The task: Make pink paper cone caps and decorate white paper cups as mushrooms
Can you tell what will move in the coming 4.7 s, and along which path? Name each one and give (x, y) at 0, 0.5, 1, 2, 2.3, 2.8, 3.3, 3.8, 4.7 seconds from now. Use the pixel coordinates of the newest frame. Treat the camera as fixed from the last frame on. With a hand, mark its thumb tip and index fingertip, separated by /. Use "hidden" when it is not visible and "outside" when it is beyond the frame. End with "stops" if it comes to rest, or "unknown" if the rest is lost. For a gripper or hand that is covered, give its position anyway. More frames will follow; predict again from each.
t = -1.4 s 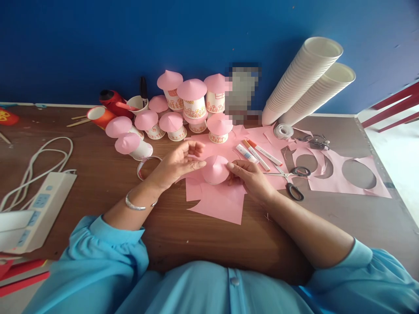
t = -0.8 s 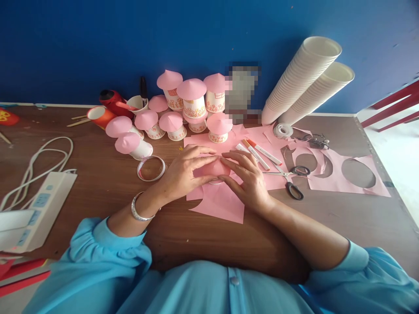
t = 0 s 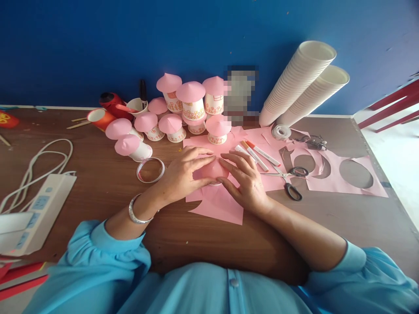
white paper cup with pink cone cap: (214, 171) (214, 172) (216, 174) (216, 174) (216, 174) (217, 175) (217, 177) stops
left hand: (221, 181)/(220, 158) (211, 190)/(213, 153) (219, 183)/(220, 164) (221, 187)/(218, 166) (220, 183)/(209, 168) (216, 184)/(216, 168) (217, 186)/(217, 169) (216, 185)/(216, 171) (227, 197)/(227, 152)
right hand: (219, 177)/(216, 160) (211, 180)/(207, 155) (208, 177)/(203, 162) (206, 182)/(206, 158) (206, 183)/(210, 156) (206, 179)/(205, 163) (205, 181)/(203, 169) (205, 183)/(201, 171) (232, 167)/(224, 149)

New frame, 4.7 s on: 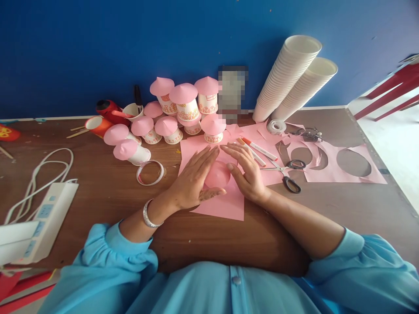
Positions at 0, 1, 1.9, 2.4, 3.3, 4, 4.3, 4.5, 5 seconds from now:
left hand: (225, 194)/(222, 149) (203, 164)/(204, 163) (208, 174)/(205, 178) (208, 174)/(205, 178) (209, 177)/(204, 180) (209, 180)/(202, 181) (204, 181)/(200, 176) (204, 184)/(204, 168) (220, 194)/(216, 166)
right hand: (228, 164)/(220, 147) (211, 187)/(206, 165) (205, 183)/(200, 169) (205, 182)/(200, 168) (205, 179)/(199, 171) (204, 185)/(200, 171) (229, 168)/(218, 154) (237, 153)/(229, 147) (238, 161)/(227, 152)

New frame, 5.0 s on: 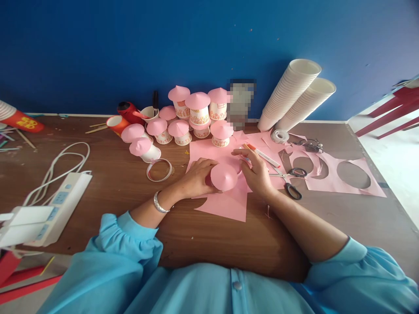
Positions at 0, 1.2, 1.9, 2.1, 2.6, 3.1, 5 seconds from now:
white paper cup with pink cone cap: (224, 177) (221, 161) (220, 166) (215, 163) (210, 165) (216, 176) hidden
black-handled scissors: (287, 179) (287, 179) (287, 179) (287, 179) (287, 179) (288, 182) (237, 186)
left hand: (224, 194)/(221, 168) (229, 174)/(228, 166) (226, 180)/(229, 170) (221, 177)/(217, 153) (226, 179)/(216, 152) (230, 191)/(226, 161) unknown
right hand: (243, 164)/(233, 155) (222, 175)/(222, 168) (222, 185)/(216, 160) (228, 177)/(223, 155) (292, 194)/(283, 186) (299, 191)/(288, 179) (238, 197)/(226, 188)

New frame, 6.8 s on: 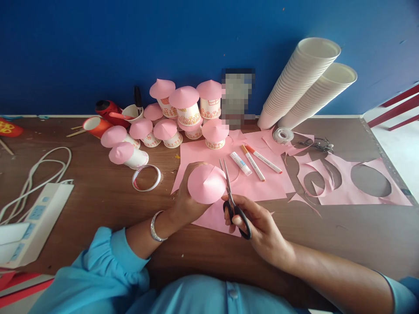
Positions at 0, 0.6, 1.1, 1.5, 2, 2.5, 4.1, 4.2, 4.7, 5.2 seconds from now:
white paper cup with pink cone cap: (207, 184) (207, 185) (207, 185) (206, 184) (205, 184) (204, 184) (200, 175) (188, 166) (193, 167) (182, 170)
black-handled scissors: (231, 201) (230, 202) (231, 202) (232, 202) (232, 202) (233, 202) (235, 202) (247, 203) (259, 225) (274, 229)
left hand: (216, 189)/(208, 167) (218, 190)/(208, 168) (217, 190)/(209, 168) (217, 190)/(209, 168) (218, 192)/(207, 167) (218, 192)/(207, 166) (212, 183)/(201, 161) (206, 174)/(190, 156) (204, 174)/(188, 153) (194, 181)/(180, 161)
right hand: (232, 216)/(218, 202) (235, 216)/(218, 203) (234, 215)/(218, 203) (235, 215)/(219, 204) (235, 215)/(218, 204) (235, 214)/(218, 204) (231, 207)/(230, 197) (246, 208)/(246, 201) (268, 212)/(257, 205) unknown

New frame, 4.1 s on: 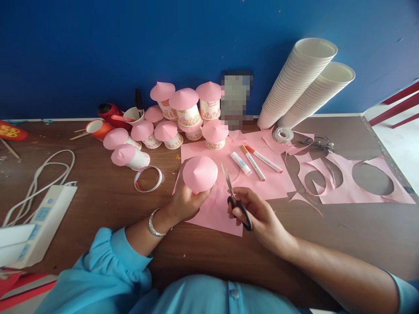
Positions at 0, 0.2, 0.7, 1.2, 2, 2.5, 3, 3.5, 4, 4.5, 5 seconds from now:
white paper cup with pink cone cap: (200, 175) (189, 166) (193, 167) (183, 171) (204, 177) (144, 126) (128, 104) (140, 102) (141, 104) stops
black-handled scissors: (234, 200) (246, 201) (259, 224) (272, 228) stops
left hand: (213, 183)/(201, 161) (206, 175)/(191, 157) (205, 174)/(188, 153) (195, 181)/(180, 162) (213, 185)/(203, 169) (159, 141)/(130, 118) (140, 115)/(112, 93) (152, 112)/(125, 92) (154, 117)/(128, 96) (154, 117)/(125, 90) (151, 118)/(125, 92)
right hand: (232, 206)/(230, 197) (247, 208)/(246, 201) (269, 212)/(258, 204) unknown

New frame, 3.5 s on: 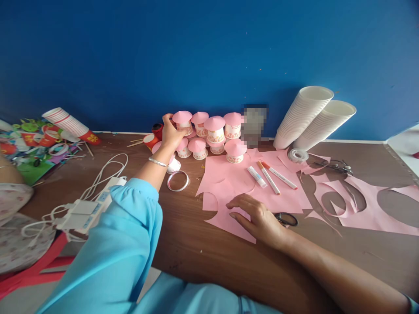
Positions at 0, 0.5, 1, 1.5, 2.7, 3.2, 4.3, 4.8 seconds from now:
white paper cup with small pink cap: (174, 165) (174, 165) (174, 165) (174, 165) (168, 162) (155, 163) (140, 163) (140, 163)
left hand: (189, 130)/(175, 116) (189, 133)/(175, 119) (190, 134)/(175, 115) (187, 134)/(173, 116) (176, 167)/(165, 162) (165, 167)/(154, 159) (173, 162)/(164, 154) (172, 154)/(162, 148)

